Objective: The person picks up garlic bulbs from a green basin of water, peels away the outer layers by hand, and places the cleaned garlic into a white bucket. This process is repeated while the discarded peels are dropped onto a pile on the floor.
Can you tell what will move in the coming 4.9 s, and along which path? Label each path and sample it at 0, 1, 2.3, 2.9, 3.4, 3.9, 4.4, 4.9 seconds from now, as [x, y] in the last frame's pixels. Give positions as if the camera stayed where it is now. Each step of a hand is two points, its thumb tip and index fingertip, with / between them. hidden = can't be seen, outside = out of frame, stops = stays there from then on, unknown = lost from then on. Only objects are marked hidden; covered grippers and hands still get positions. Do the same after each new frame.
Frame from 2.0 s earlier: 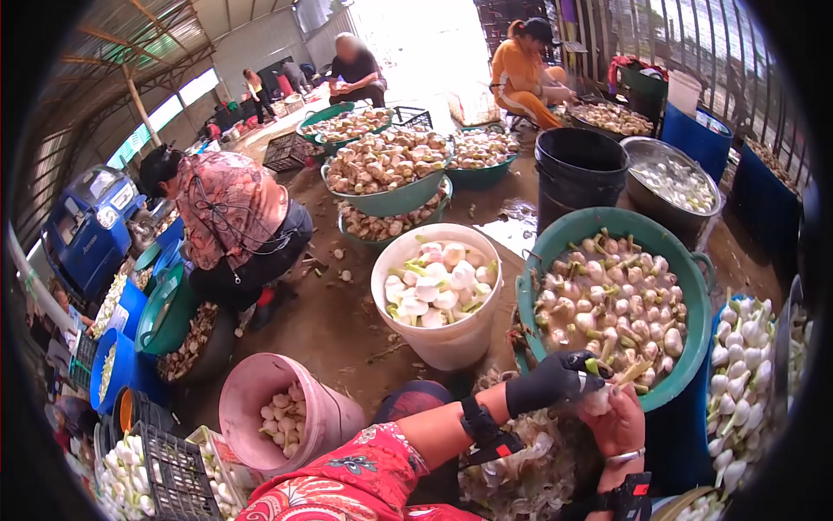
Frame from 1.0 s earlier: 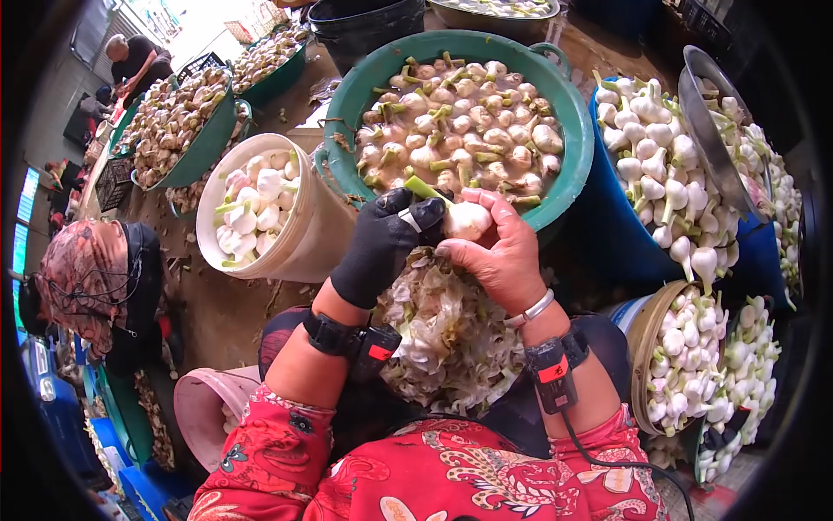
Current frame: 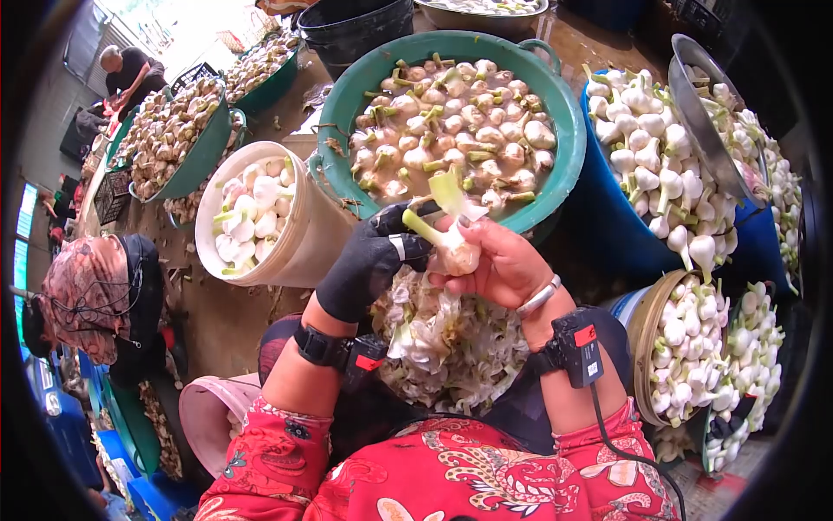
garlic bulb with green stem: [456, 254] [341, 187] hidden hidden hidden hidden hidden hidden
small garlic bulb: hidden hidden [452, 219] [457, 222] [461, 243] [424, 213] [448, 231] [417, 204]
left hand: [423, 241]/[436, 212] [315, 192]/[321, 170] [421, 211]/[437, 203] [426, 226]/[435, 218] [419, 234]/[428, 211] [407, 217]/[417, 202] [426, 221]/[435, 203] [405, 207]/[414, 200]
right hand: [466, 222]/[440, 227] [482, 207]/[482, 209] [439, 239]/[452, 200] [458, 222]/[453, 204] [462, 228]/[449, 233] [454, 249]/[448, 233] [463, 241]/[463, 225] [455, 285]/[460, 280]

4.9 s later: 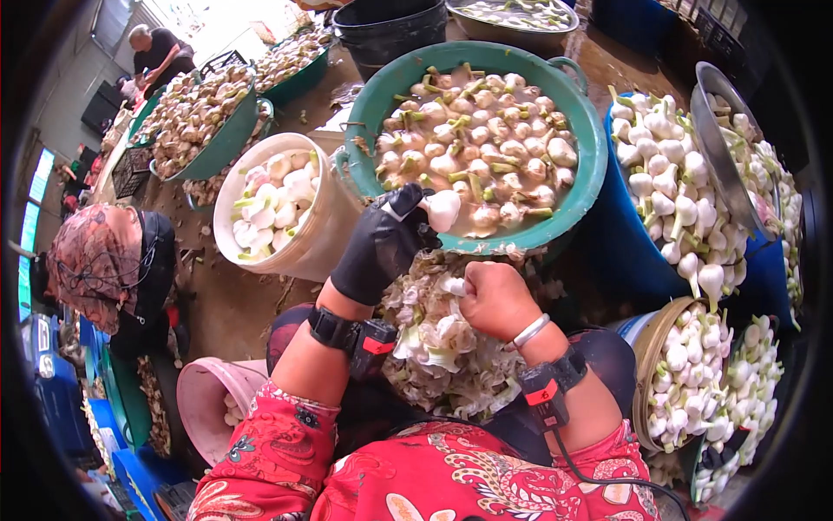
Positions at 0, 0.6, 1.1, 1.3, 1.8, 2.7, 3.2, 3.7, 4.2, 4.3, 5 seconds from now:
garlic bulb with green stem: hidden hidden hidden hidden [482, 238] [467, 282] [465, 264] [448, 228] hidden hidden hidden
left hand: [430, 209]/[439, 204] [176, 324]/[175, 329] [476, 191]/[491, 184] [464, 195]/[469, 188] [449, 220]/[460, 218] [451, 250]/[463, 234] [449, 234]/[455, 227] [412, 205]/[427, 197] [417, 207]/[432, 193] [477, 209]/[498, 193] [475, 197]/[479, 217]
right hand: [469, 290]/[474, 286] [465, 308]/[461, 303] [483, 286]/[479, 271] [497, 270]/[495, 249] [461, 256]/[480, 213] [479, 243]/[451, 263] [477, 233]/[475, 238] [463, 293]/[472, 289] [568, 205]/[566, 193] [583, 208]/[582, 191] [483, 251]/[506, 196]

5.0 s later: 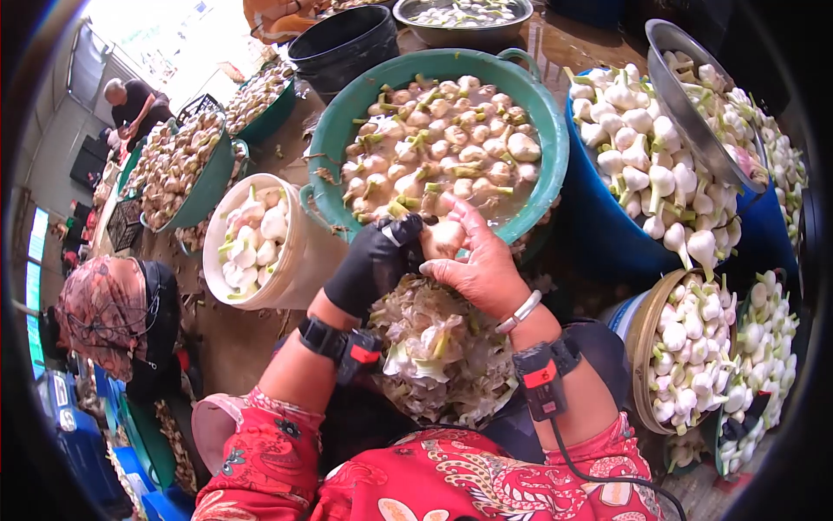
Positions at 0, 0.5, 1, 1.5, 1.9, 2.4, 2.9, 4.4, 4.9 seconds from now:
garlic bulb with green stem: [444, 238] [428, 241] [432, 243] [421, 295] [428, 264] [399, 243] [305, 224] hidden hidden
garlic bulb with green stem: hidden hidden hidden hidden hidden hidden hidden [423, 248] [431, 280]
left hand: [415, 214]/[424, 232] [389, 231]/[400, 241] [398, 244]/[405, 248] [405, 262]/[413, 244] [405, 256]/[411, 245] [383, 252]/[385, 220] [283, 233]/[291, 212] [390, 245]/[399, 240] [393, 259]/[403, 240]
right hand: [431, 264]/[450, 206] [433, 238]/[427, 218] [449, 231]/[434, 218] [429, 254]/[398, 279] [438, 239]/[421, 232] [425, 314]/[428, 302] [474, 226]/[470, 221] [432, 241]/[420, 226] [442, 259]/[404, 276]

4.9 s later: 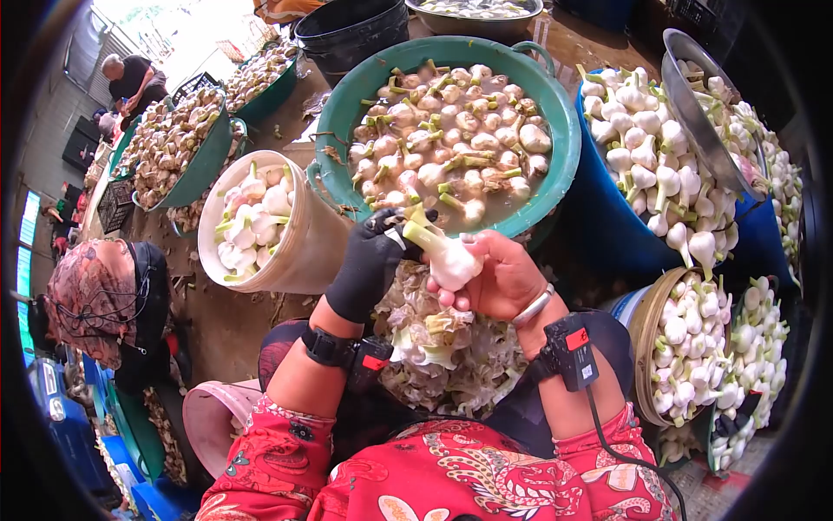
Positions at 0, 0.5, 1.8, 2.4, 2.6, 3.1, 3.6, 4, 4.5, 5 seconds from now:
garlic bulb with green stem: [454, 263] [446, 249] [432, 209] hidden hidden hidden hidden hidden hidden hidden
garlic bulb with green stem: hidden hidden hidden hidden hidden [484, 212] [452, 225] [455, 227] [461, 257] [478, 216]
left hand: [415, 240]/[425, 220] [417, 232]/[425, 227] [397, 221]/[417, 219] [356, 191]/[366, 185] [449, 206]/[463, 197] [457, 215]/[461, 209] [419, 215]/[430, 212] [426, 220]/[433, 216] [422, 232]/[431, 222] [397, 227]/[407, 210]
right hand: [470, 241]/[427, 258] [464, 220]/[449, 205] [476, 208]/[478, 216] [559, 182]/[558, 174] [561, 187]/[561, 178] [480, 239]/[483, 187] [449, 237]/[454, 200] [457, 228]/[455, 199] [474, 226]/[442, 246] [470, 241]/[477, 190]

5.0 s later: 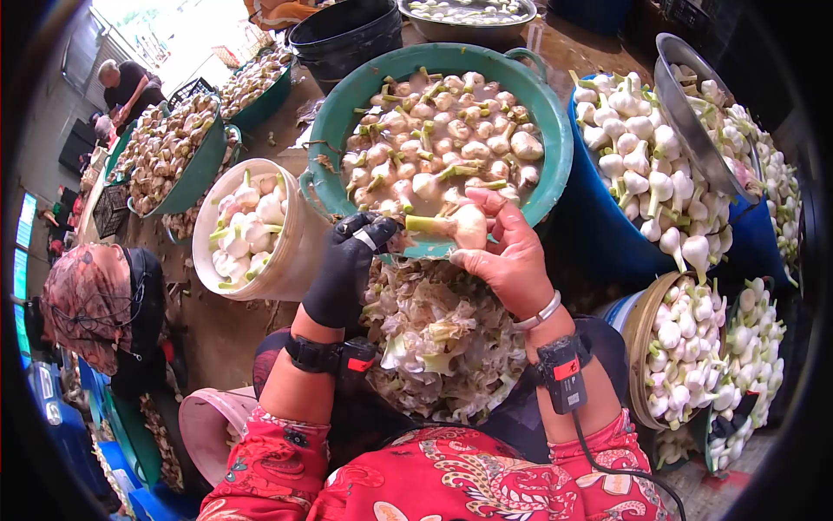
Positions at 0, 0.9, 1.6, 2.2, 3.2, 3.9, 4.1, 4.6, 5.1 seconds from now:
garlic bulb with green stem: [469, 227] [471, 222] [460, 231] [459, 279] [432, 288] [455, 244] [445, 248] [435, 235] [234, 166]
left hand: [388, 238]/[398, 220] [415, 247]/[416, 227] [413, 232]/[425, 226] [406, 262]/[413, 251] [401, 250]/[409, 243] [442, 283]/[466, 250] [409, 246]/[421, 224] [390, 236]/[396, 219] [257, 228]/[257, 211]
right hand: [460, 252]/[467, 200] [448, 251]/[467, 198] [437, 257]/[445, 210] [446, 255]/[430, 269] [435, 305]/[408, 288] [465, 228]/[451, 222] [497, 213]/[486, 210] [438, 254]/[444, 261] [427, 246]/[431, 253]

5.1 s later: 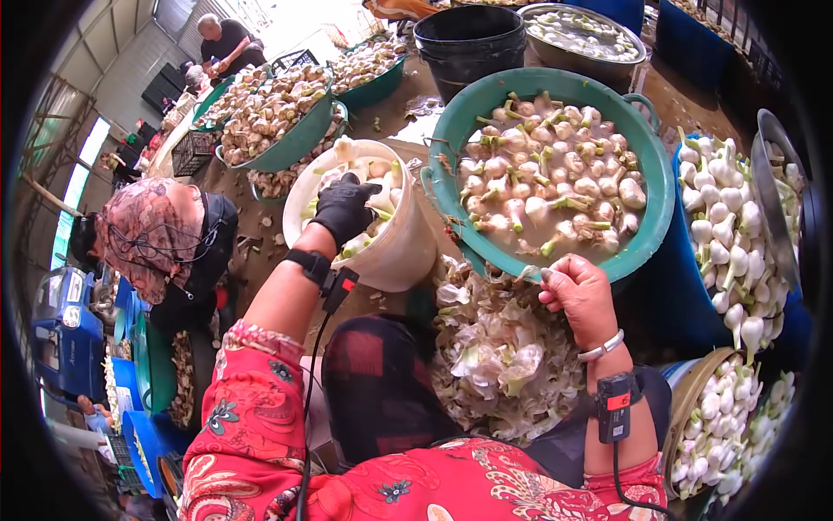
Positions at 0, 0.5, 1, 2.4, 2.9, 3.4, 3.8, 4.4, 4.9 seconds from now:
garlic bulb with green stem: hidden hidden hidden hidden [547, 225] [571, 261] [571, 260] [563, 259] [550, 303]
left hand: [369, 210]/[372, 193] [344, 200]/[338, 206] [346, 179]/[354, 177] [493, 229]/[490, 220] [516, 222]/[533, 214] [550, 253]/[559, 244] [537, 245]/[551, 244] [535, 257]/[543, 248] [529, 260]/[539, 243]
right hand: [547, 271]/[548, 279] [532, 274]/[533, 280] [538, 266]/[539, 271] [605, 255]/[601, 256] [573, 276]/[588, 230] [558, 287]/[579, 241] [564, 274]/[572, 237] [564, 265]/[570, 234] [574, 275]/[544, 280]

